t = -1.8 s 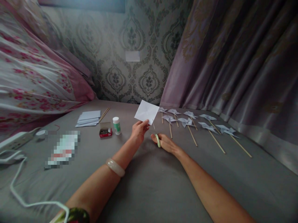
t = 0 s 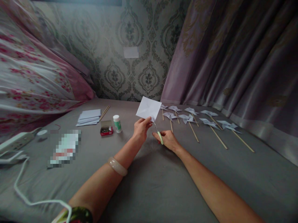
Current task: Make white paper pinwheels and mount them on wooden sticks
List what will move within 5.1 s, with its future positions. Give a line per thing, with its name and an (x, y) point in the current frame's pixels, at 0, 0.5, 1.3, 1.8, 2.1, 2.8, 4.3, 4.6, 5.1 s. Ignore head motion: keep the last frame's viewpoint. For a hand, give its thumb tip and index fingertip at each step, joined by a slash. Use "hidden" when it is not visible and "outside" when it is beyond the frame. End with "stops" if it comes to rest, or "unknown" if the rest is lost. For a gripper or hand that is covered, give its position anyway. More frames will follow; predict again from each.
white paper square: (149, 108) (149, 108) (152, 110) (152, 110) (152, 111) (151, 111) (156, 119) (157, 121) (158, 123)
scissors with light green handles: (157, 131) (158, 131) (159, 129) (159, 129) (159, 129) (159, 129) (175, 119) (174, 120) (171, 121)
left hand: (153, 117)/(149, 120) (153, 117)/(150, 120) (156, 119)/(153, 122) (156, 119)/(152, 122) (155, 118)/(151, 122) (152, 118)/(150, 121) (151, 125)/(151, 124) (151, 126)/(152, 125) (150, 122)/(148, 122)
right hand: (152, 134)/(159, 142) (152, 133)/(159, 142) (153, 133)/(159, 140) (154, 133)/(159, 140) (154, 133)/(159, 140) (153, 132)/(160, 141) (166, 123)/(169, 126) (165, 126)/(170, 128) (163, 127)/(167, 129)

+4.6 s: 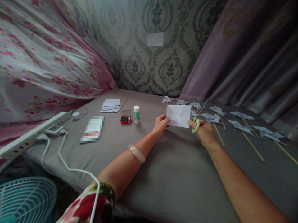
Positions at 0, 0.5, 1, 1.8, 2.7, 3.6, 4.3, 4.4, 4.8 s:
white paper square: (178, 116) (179, 117) (183, 109) (177, 107) (173, 100) stops
scissors with light green handles: (198, 117) (195, 117) (202, 115) (196, 117) (178, 127) stops
left hand: (171, 120)/(172, 119) (170, 116)/(167, 116) (174, 112)/(172, 118) (178, 117)/(173, 120) (176, 110)/(171, 113) stops
right hand: (188, 122)/(192, 125) (185, 123)/(188, 126) (190, 118)/(191, 122) (187, 117)/(189, 125) (173, 127)/(175, 138) stops

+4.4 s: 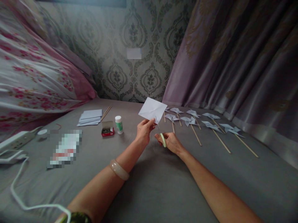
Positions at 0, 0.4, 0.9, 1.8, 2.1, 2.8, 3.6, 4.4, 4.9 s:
scissors with light green handles: (161, 133) (160, 132) (161, 132) (162, 131) (162, 131) (162, 131) (162, 131) (162, 133) (175, 125)
right hand: (155, 136)/(160, 144) (154, 135)/(160, 144) (155, 135)/(161, 144) (156, 134)/(161, 142) (156, 134)/(162, 142) (156, 134)/(162, 143) (156, 134)/(161, 143) (155, 135)/(160, 142) (167, 125)/(169, 130)

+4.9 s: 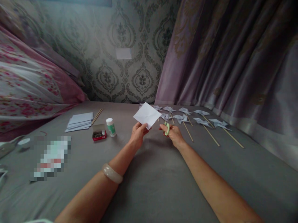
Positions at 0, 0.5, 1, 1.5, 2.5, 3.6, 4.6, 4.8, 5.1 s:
white paper square: (148, 115) (155, 121) (153, 124) (155, 119) (152, 119) (141, 110) (144, 111) stops
scissors with light green handles: (168, 124) (174, 117) (171, 119) (168, 121) (167, 122) (154, 133) stops
left hand: (149, 124)/(147, 123) (150, 128)/(148, 128) (148, 125)/(145, 125) (157, 129)/(153, 131) (156, 127)/(151, 129) (147, 119)/(142, 122) (149, 119)/(145, 124) stops
right hand: (160, 125)/(162, 129) (165, 121)/(169, 127) unknown

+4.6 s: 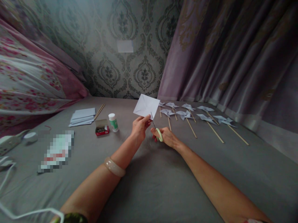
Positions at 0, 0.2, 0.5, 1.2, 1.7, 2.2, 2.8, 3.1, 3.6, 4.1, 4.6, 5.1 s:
left hand: (152, 114)/(148, 119) (152, 114)/(148, 119) (152, 115)/(148, 119) (152, 114)/(148, 118) (151, 113)/(147, 118) (150, 113)/(147, 117) (153, 114)/(150, 119) (153, 115)/(150, 119) (154, 115)/(150, 120) (146, 109)/(143, 115) (140, 109)/(141, 112) (151, 114)/(146, 117)

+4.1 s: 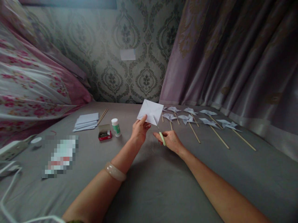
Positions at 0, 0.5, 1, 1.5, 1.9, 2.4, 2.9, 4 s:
white paper square: (150, 113) (151, 113) (149, 113) (149, 113) (149, 113) (149, 113) (146, 116) (167, 123)
scissors with light green handles: (159, 131) (159, 132) (158, 132) (158, 132) (158, 132) (159, 132) (160, 140) (165, 140)
left hand: (148, 114)/(145, 120) (143, 114)/(143, 117) (153, 119)/(148, 122) (153, 119)/(148, 121) (153, 118)/(147, 122) (153, 119)/(148, 122) (150, 121)/(145, 124) (170, 131)/(168, 133)
right hand: (153, 135)/(161, 143) (153, 135)/(161, 144) (152, 136)/(160, 144) (153, 136)/(160, 143) (153, 135)/(160, 143) (153, 135)/(160, 144) (155, 145)/(165, 151) (158, 146)/(167, 146)

